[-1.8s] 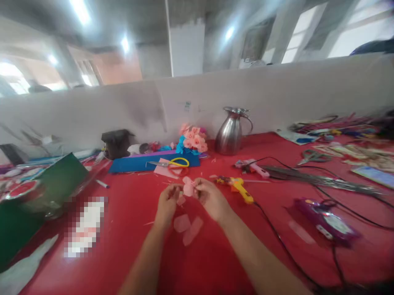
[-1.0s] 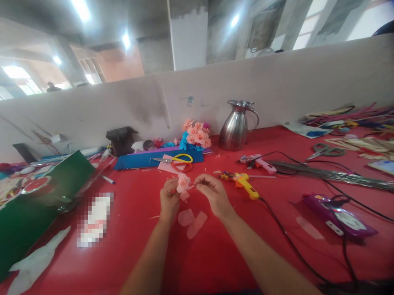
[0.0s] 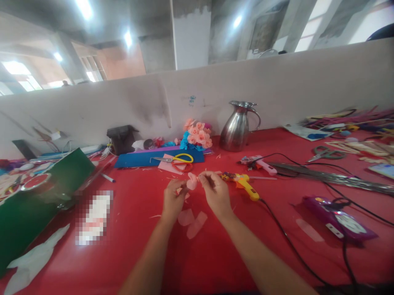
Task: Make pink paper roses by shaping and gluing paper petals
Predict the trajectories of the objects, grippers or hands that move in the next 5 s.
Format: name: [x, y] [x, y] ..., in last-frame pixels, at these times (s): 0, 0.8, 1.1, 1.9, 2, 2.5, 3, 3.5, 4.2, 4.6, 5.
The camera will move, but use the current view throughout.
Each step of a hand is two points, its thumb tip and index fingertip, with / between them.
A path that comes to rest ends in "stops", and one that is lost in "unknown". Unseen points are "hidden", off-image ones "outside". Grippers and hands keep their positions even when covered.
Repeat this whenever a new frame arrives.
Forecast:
pink paper rose: [192, 181] [190, 181] [185, 180] [190, 184] [190, 183] [189, 182] [186, 185] [191, 181] [196, 180] [200, 178] [201, 172]
left hand: [187, 188]/[191, 185] [189, 186]/[193, 182] [185, 185]/[187, 180] [190, 186]/[191, 191] [189, 186]/[190, 191] [187, 186]/[190, 190] [185, 188]/[191, 186] [184, 183]/[187, 184] [189, 187]/[192, 188] [189, 188]/[193, 191] [179, 182]/[182, 184]
right hand: [202, 176]/[200, 178] [203, 175]/[200, 176] [199, 179]/[197, 178] [198, 180]/[195, 182] [197, 180]/[195, 180] [197, 181]/[196, 177] [195, 190]/[191, 183] [197, 184]/[193, 180] [201, 175]/[199, 179] [207, 173]/[205, 176] [212, 178]/[210, 175]

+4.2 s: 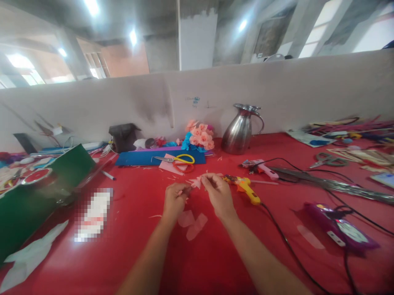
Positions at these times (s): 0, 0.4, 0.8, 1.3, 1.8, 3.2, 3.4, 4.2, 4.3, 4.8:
pink paper rose: [197, 182] [202, 180] [204, 174] hidden hidden [179, 141] stops
left hand: [191, 188]/[194, 189] [190, 190]/[194, 192] [181, 182]/[183, 185] [175, 181]/[176, 181] [186, 186]/[188, 186] [176, 143]/[178, 136] unknown
right hand: [203, 177]/[201, 181] [210, 175]/[208, 178] [215, 181]/[213, 177] [187, 168]/[184, 167] [187, 182]/[185, 179] unknown

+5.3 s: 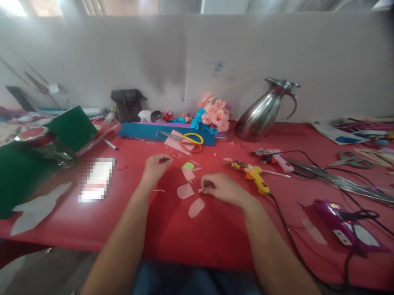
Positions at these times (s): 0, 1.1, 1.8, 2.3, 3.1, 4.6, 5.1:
wide pink paper petal: [185, 191] [185, 191] [182, 200] stops
pink paper petal: hidden [201, 188] [201, 187] [203, 182] [201, 178] [205, 182] [182, 169]
left hand: [171, 160]/[171, 161] [188, 182]/[190, 180] [183, 190]/[183, 191] [183, 173]/[184, 176] [200, 181]/[201, 179] [204, 181]/[204, 182] [178, 167]/[180, 169]
right hand: [203, 190]/[203, 191] [209, 209]/[204, 198] [211, 186]/[207, 187] [216, 182]/[211, 179] [210, 181]/[208, 183] [208, 183]/[207, 184] [237, 172]/[235, 173]

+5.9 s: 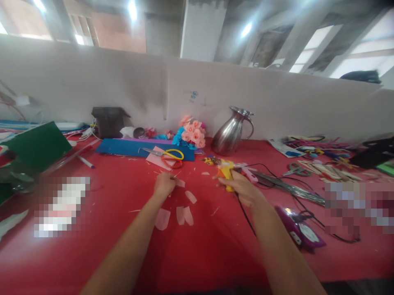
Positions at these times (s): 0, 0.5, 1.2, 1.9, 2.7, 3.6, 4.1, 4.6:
yellow hot glue gun: [226, 170] [211, 175] [205, 179] [204, 180] [205, 178] [227, 180] stops
pink paper petal: [180, 183] [180, 183] [180, 182] [180, 183] [181, 183] [185, 180] [184, 185] [198, 167]
left hand: [176, 182]/[178, 181] [177, 181]/[177, 183] [180, 181]/[179, 183] [180, 181]/[179, 183] [178, 181]/[178, 183] [179, 185]/[184, 178] [178, 182]/[182, 176] [180, 169]/[182, 165]
right hand: [219, 180]/[218, 170] [206, 184]/[208, 183] [202, 187]/[201, 179] [201, 187]/[200, 179] [203, 186]/[202, 178] [189, 182]/[184, 182] [187, 183]/[182, 183] [202, 165]/[200, 167]

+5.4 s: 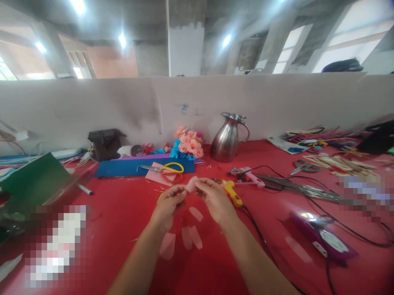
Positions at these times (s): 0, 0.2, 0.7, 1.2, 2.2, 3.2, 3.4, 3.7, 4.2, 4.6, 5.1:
right hand: [197, 181]/[196, 183] [196, 182]/[195, 184] [196, 184]/[193, 186] [195, 185]/[192, 188] [194, 187]/[192, 190] stops

